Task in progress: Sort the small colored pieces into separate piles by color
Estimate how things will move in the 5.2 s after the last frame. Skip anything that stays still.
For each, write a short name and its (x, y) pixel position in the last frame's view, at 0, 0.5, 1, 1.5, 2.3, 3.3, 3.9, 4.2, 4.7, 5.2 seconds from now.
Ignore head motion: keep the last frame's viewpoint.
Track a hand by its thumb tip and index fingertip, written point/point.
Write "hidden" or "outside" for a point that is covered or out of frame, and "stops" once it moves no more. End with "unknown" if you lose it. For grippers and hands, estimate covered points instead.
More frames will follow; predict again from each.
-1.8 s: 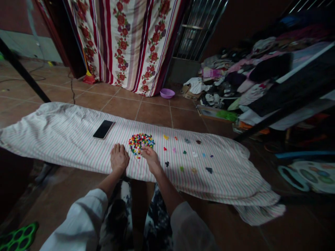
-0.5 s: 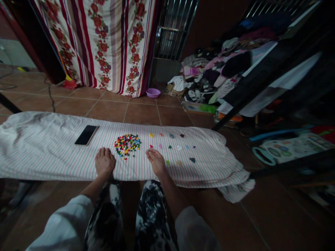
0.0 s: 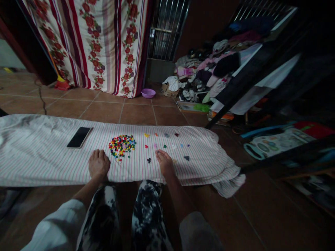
small gray piece: (155, 152) (174, 156) (190, 160) (188, 160) hidden hidden hidden hidden hidden hidden

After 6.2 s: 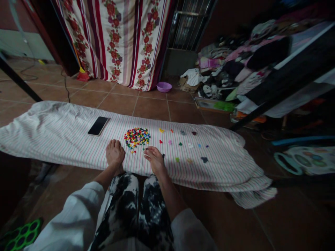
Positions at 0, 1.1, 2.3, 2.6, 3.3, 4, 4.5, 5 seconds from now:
small black piece: (144, 149) (167, 153) (163, 156) (162, 156) (161, 154) (162, 154) hidden hidden
right hand: (147, 150)/(149, 149) (169, 155)/(168, 153) (163, 159)/(162, 153) (161, 158)/(160, 152) (162, 155)/(160, 151) (161, 155)/(161, 152) (153, 154)/(149, 152) (132, 151)/(130, 151)

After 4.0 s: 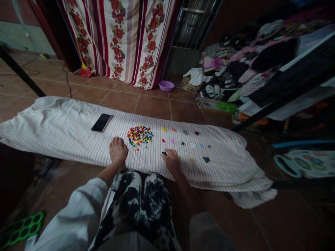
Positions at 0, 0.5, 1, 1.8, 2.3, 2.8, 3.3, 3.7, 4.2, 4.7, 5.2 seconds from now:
small yellow piece: hidden hidden hidden hidden hidden (137, 148) (149, 139) (167, 130) (167, 130) (167, 131) hidden
right hand: (163, 154)/(163, 150) (155, 152)/(151, 150) (135, 149)/(132, 149) (142, 152)/(138, 147) (137, 149)/(134, 148) (138, 149)/(136, 148) (149, 142)/(147, 139) (168, 131)/(166, 130) stops

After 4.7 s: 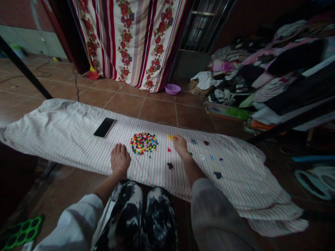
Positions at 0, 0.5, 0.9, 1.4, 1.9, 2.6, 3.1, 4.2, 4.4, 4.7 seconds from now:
small gray piece: hidden hidden hidden hidden hidden (154, 142) (156, 143) (164, 149) (166, 150) (171, 152)
right hand: (174, 140)/(172, 137) (173, 141)/(171, 136) (167, 141)/(163, 139) (151, 146)/(149, 146) (150, 145)/(149, 145) (153, 144)/(154, 142) (157, 147)/(157, 144) (165, 152)/(166, 150) (165, 153)/(167, 150) (170, 155)/(171, 153)

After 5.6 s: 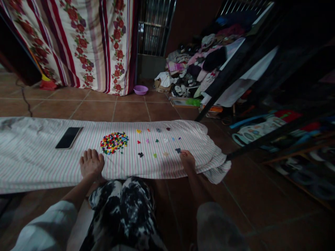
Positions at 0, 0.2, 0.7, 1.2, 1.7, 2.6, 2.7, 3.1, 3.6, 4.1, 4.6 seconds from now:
right hand: (183, 155)/(181, 152) (182, 154)/(180, 151) (182, 153)/(180, 151) (179, 155)/(180, 152) (159, 143)/(159, 142) (116, 141)/(114, 143) (115, 141)/(114, 143) (115, 141)/(114, 142) (115, 139)/(116, 139) (117, 139)/(118, 137) (118, 141)/(117, 138)

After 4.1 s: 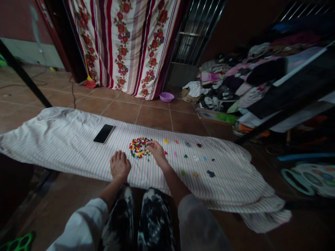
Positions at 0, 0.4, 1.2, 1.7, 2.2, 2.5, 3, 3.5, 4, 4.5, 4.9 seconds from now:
small gray piece: (147, 144) (147, 146) (175, 156) (196, 166) (211, 178) (209, 176) (212, 176) hidden hidden hidden hidden
right hand: (147, 147)/(148, 144) (149, 149)/(147, 146) (175, 159)/(174, 156) (199, 171)/(196, 166) (215, 182)/(211, 177) (211, 180)/(209, 176) (213, 181)/(214, 177) (217, 183)/(215, 176) (217, 186)/(214, 180) (190, 166)/(187, 161) (155, 154)/(151, 153)

